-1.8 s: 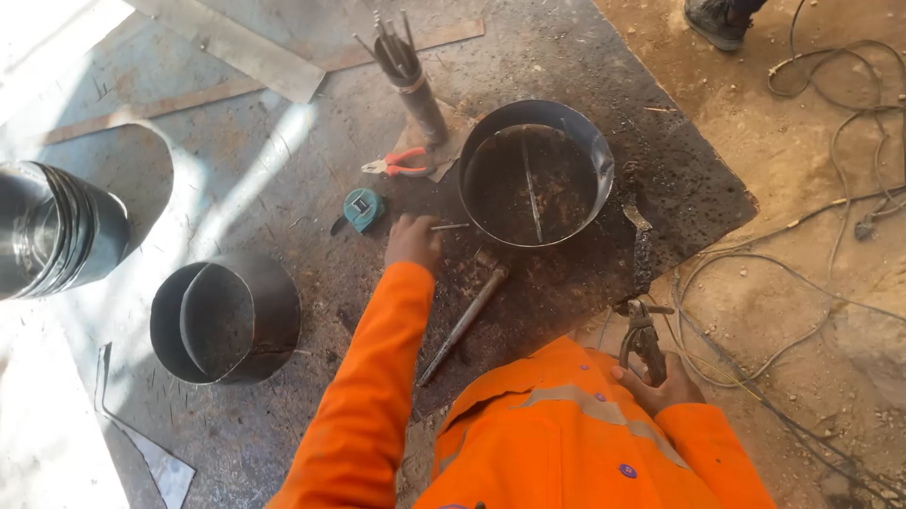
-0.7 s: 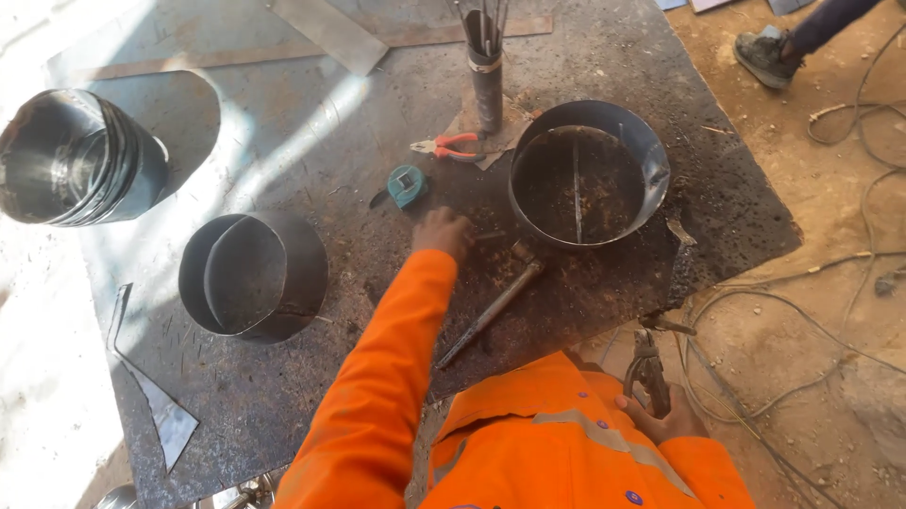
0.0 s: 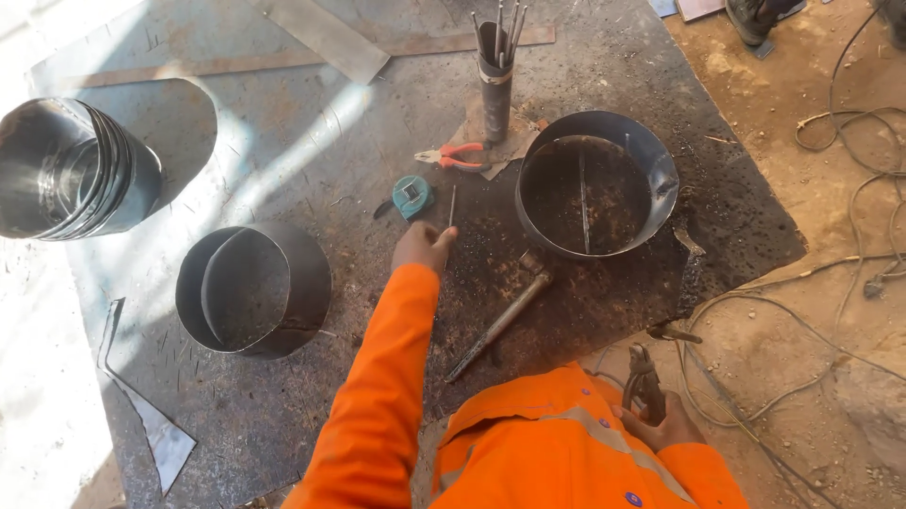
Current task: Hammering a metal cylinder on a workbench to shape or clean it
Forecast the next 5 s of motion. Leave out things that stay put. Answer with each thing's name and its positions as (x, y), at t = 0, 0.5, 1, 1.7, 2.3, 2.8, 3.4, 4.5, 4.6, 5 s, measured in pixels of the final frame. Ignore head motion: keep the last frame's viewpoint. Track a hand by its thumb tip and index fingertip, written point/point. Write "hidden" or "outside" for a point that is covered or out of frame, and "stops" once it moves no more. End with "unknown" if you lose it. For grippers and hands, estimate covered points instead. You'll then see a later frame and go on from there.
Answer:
electrode holder with blue cable: (644, 385) (654, 383) (644, 382) (655, 390) (658, 387) (663, 386) (700, 393) (827, 354) (834, 350) (819, 352)
long welding electrode: hidden hidden hidden hidden hidden outside (647, 312) (719, 286) (684, 298) (663, 301)
short welding rod stub: (452, 219) (442, 221) (443, 217) (483, 230) stops
left hand: (454, 229)/(436, 240) (383, 252)/(406, 266) (445, 230)/(434, 240) (445, 260)/(446, 266) (512, 13)/(509, 11) outside (602, 105)/(592, 120) (638, 297)/(591, 309) (625, 304)/(579, 312) (609, 307)/(565, 311)
right hand: (618, 402)/(651, 404) (627, 396)/(677, 396) (621, 392)/(666, 387) (630, 403)/(669, 398) (633, 401)/(657, 389) (637, 406)/(653, 386) (667, 395)/(686, 392) (796, 371)/(776, 357) (799, 370)/(781, 358) (787, 375)/(771, 363)

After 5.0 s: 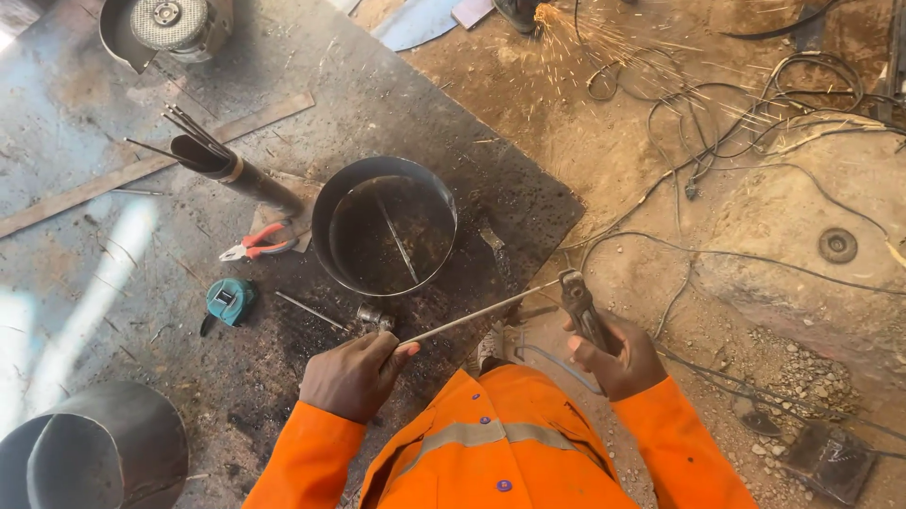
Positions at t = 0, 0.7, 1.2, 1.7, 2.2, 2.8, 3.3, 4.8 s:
welded sheet-metal cylinder: (384, 226) (384, 226) (384, 226) (384, 226) (384, 226) (384, 226) (385, 220) (276, 409)
metal-handled hammer: (372, 321) (372, 321) (372, 321) (372, 321) (372, 321) (372, 321) (372, 321) (333, 419)
electrode holder with blue cable: (585, 312) (580, 339) (582, 344) (581, 305) (587, 192) (474, 119) (420, 298) (420, 298)
long welding electrode: (453, 324) (440, 330) (423, 329) (428, 299) (466, 162) (387, 142) (353, 250) (353, 250)
left hand: (411, 349)/(380, 368) (413, 341)/(389, 344) (429, 330)/(421, 326) (434, 296)/(425, 293) (387, 273)/(363, 252) (449, 362)/(444, 355) (428, 299)/(407, 275) (183, 472)/(231, 464)
right hand: (574, 340)/(567, 331) (567, 366)/(571, 376) (567, 367)/(564, 367) (567, 337)/(566, 333) (568, 224)/(574, 247) (465, 142)/(487, 136) (548, 161)/(555, 160) (375, 381)/(396, 401)

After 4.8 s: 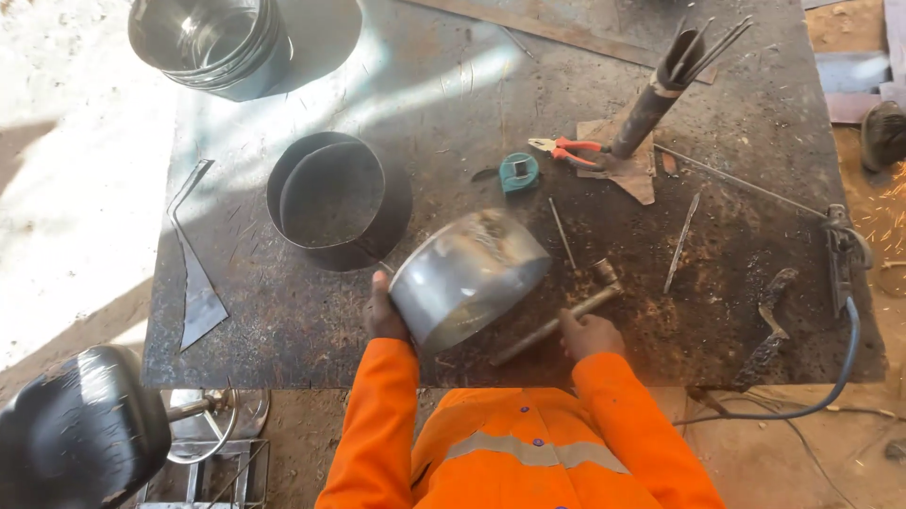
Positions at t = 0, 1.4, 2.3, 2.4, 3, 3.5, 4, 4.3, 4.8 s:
welded sheet-metal cylinder: (469, 279) (438, 304) (455, 303) (453, 304) (457, 297) (455, 286) (479, 275) (490, 268) (489, 269)
metal-handled hammer: (562, 318) (494, 315) (701, 269) (540, 304) (565, 307) (594, 288) (572, 260) stops
electrode holder with blue cable: (841, 254) (841, 254) (841, 254) (841, 254) (841, 254) (841, 254) (804, 234) (833, 81) (684, 105)
long welding electrode: (740, 181) (740, 181) (740, 181) (740, 181) (740, 181) (740, 181) (680, 182) (691, 24) (583, 102)
left hand: (378, 274)/(406, 295) (363, 275)/(373, 313) (385, 268)/(388, 302) (383, 268)/(386, 300) (391, 264)/(398, 288) (389, 262)/(391, 289) (390, 279)/(397, 312) (397, 280)/(407, 317) (400, 282)/(409, 322)
right hand: (561, 315)/(563, 344) (498, 340)/(514, 351) (707, 332)/(629, 293) (563, 313)/(551, 335) (583, 325)/(564, 353) (596, 301)/(604, 282) (768, 262)/(799, 259) (790, 117)/(815, 104) (700, 130)/(715, 102)

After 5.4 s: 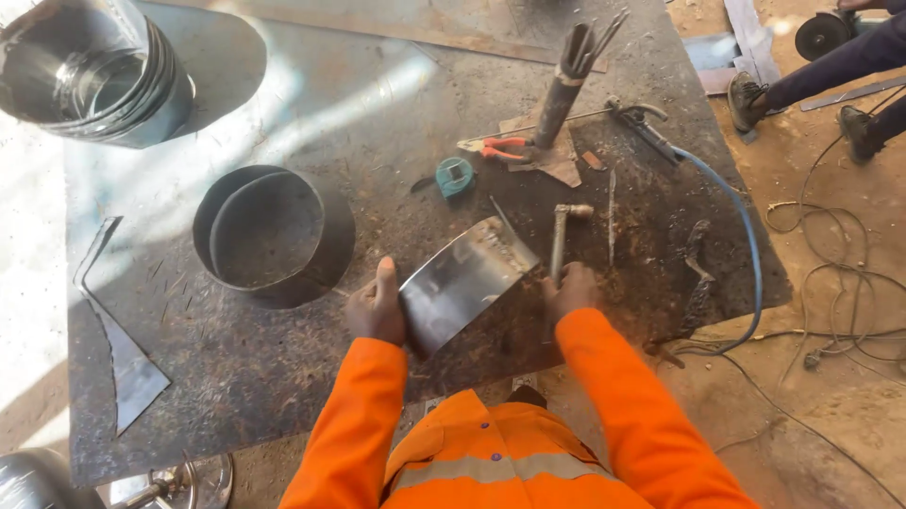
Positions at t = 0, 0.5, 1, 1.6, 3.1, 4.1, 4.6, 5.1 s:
welded sheet-metal cylinder: (467, 284) (446, 299) (469, 297) (489, 294) (464, 309) (468, 343) (473, 293) (477, 295)
metal-handled hammer: (558, 257) (665, 276) (718, 284) (591, 317) (595, 435) (694, 391) (617, 354) (864, 337)
left hand: (385, 261)/(389, 308) (393, 258)/(371, 294) (412, 253)/(385, 283) (423, 239)/(409, 273) (515, 436)/(513, 464) (416, 318)/(391, 306) (390, 280)/(390, 270) (418, 308)/(395, 322)
right hand: (545, 282)/(565, 273) (669, 333)/(616, 334) (711, 369)/(634, 352) (622, 338)/(588, 353) (588, 457)/(580, 457) (700, 404)/(664, 408) (633, 373)/(601, 384) (882, 399)/(776, 352)

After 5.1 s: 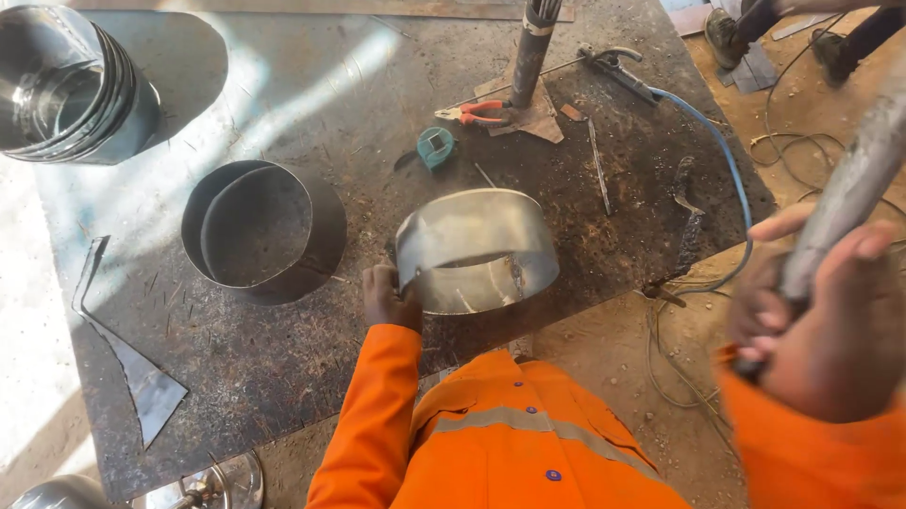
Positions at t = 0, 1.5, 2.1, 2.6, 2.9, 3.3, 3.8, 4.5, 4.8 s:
welded sheet-metal cylinder: (476, 252) (524, 277) (529, 272) (512, 231) (506, 232) (515, 229) (500, 207) (495, 226) (504, 219)
metal-handled hammer: (847, 198) (640, 316) (752, 304) (806, 290) (648, 268) (650, 260) (854, 216) (586, 229) (855, 189)
left hand: (420, 270)/(399, 288) (439, 302)/(442, 290) (471, 257)/(473, 277) (521, 263)/(529, 272) (500, 253)/(521, 228) (575, 297)/(551, 245) (521, 254)/(468, 241) (497, 299)/(477, 306) (505, 263)/(496, 262)
right hand: (866, 242)/(766, 236) (673, 356)/(641, 379) (784, 352)/(732, 365) (783, 345)/(724, 330) (680, 293)/(647, 314) (679, 293)/(661, 319) (834, 317)/(817, 343) (620, 261)/(599, 287) (868, 251)/(762, 244)

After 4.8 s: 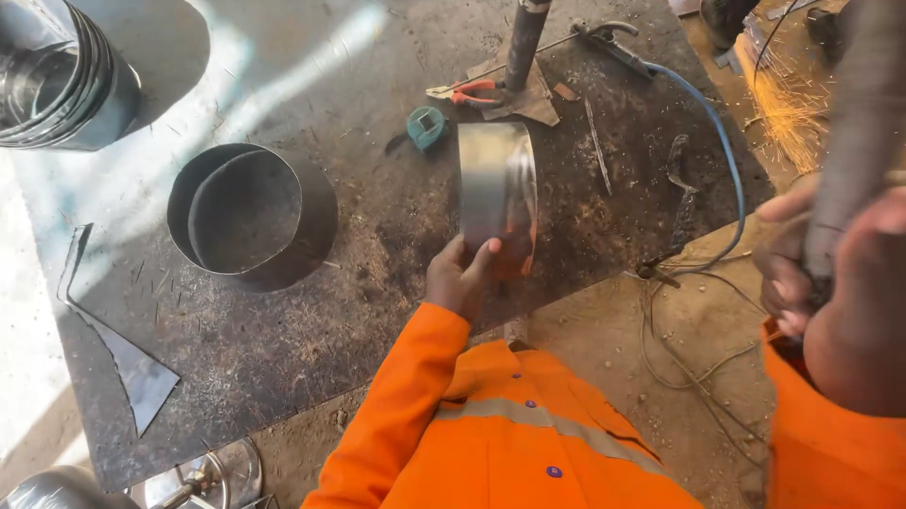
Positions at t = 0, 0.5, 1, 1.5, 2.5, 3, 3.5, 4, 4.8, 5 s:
welded sheet-metal cylinder: (497, 201) (474, 208) (476, 242) (476, 242) (508, 194) (503, 195) (491, 200) (503, 185) stops
metal-handled hammer: (854, 156) (643, 216) (606, 330) (691, 305) (664, 167) (582, 191) (568, 201) (530, 265) (521, 228) (510, 236)
left hand: (498, 245)/(489, 244) (418, 226)/(440, 230) (382, 302)/(387, 313) (434, 313)/(414, 280) (498, 120)/(479, 158) (469, 123)/(465, 166) (440, 139)/(442, 182) (453, 115)/(465, 152) (462, 112)/(469, 146) (464, 114)/(470, 157)
right hand: (866, 217)/(757, 216) (668, 248)/(632, 273) (620, 349)/(597, 371) (684, 322)/(662, 339) (661, 224)/(635, 226) (606, 221)/(589, 249) (595, 224)/(582, 250) (549, 288)/(555, 324) (524, 230)/(526, 245) (518, 243)/(525, 261)

